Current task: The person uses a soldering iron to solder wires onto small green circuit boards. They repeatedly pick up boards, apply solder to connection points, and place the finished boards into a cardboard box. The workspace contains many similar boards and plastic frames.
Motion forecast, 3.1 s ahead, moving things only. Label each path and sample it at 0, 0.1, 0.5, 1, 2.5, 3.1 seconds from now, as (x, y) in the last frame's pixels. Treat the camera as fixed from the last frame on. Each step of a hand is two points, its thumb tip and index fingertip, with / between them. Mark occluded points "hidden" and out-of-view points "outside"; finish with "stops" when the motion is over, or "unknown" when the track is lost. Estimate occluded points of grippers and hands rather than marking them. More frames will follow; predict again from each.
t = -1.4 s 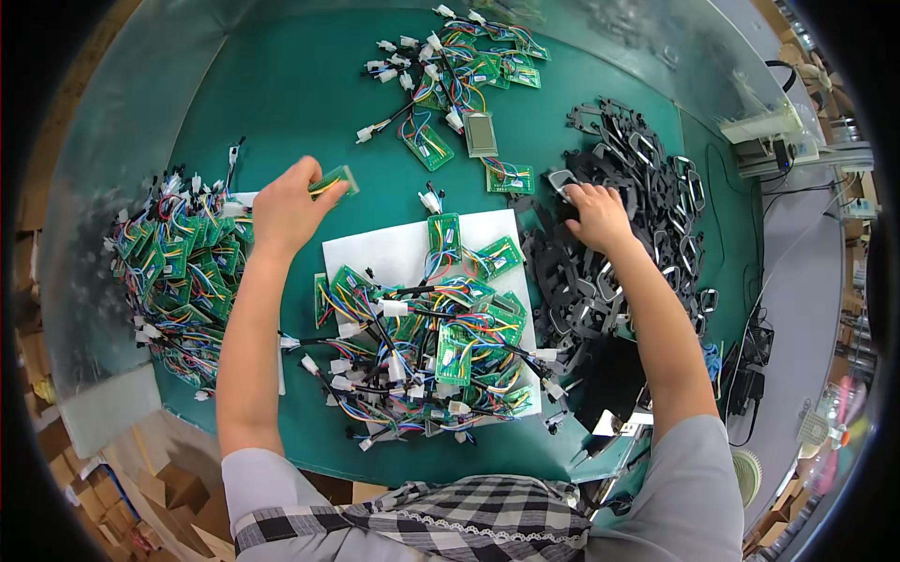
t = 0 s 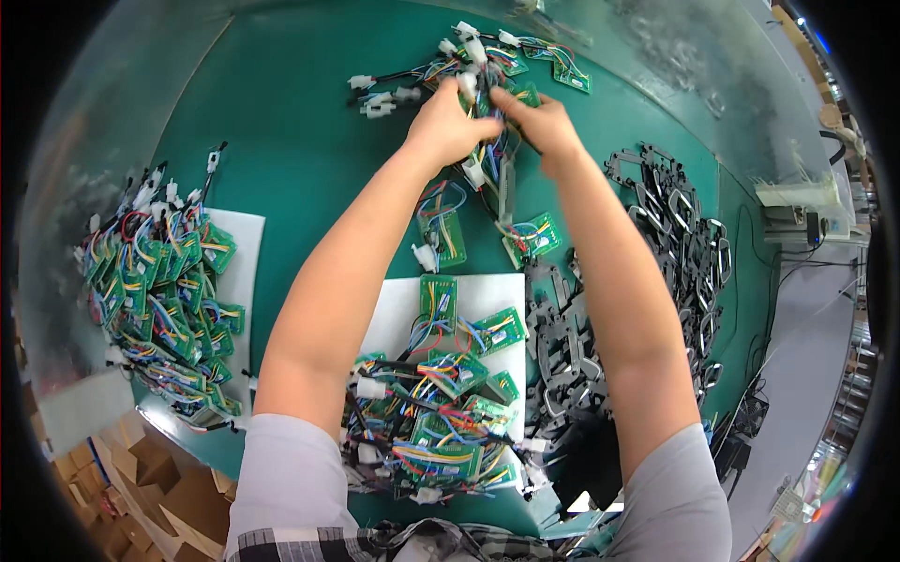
bunch of wired green circuit boards: (481, 129) (497, 127) (465, 407) (437, 397) stops
small bunch of wired green circuit boards: (534, 59) (534, 59) (534, 59) (534, 59) (499, 122) (496, 138)
left hand: (498, 128)/(465, 94) (513, 114)/(485, 74) (472, 509)/(435, 407) (369, 441)/(344, 396) (434, 167)/(436, 130) (440, 187)/(451, 141)
right hand: (492, 93)/(501, 99) (515, 73)/(512, 82) (478, 447)/(510, 393) (484, 412)/(495, 374) (536, 86)/(541, 79) (480, 91)/(495, 61)

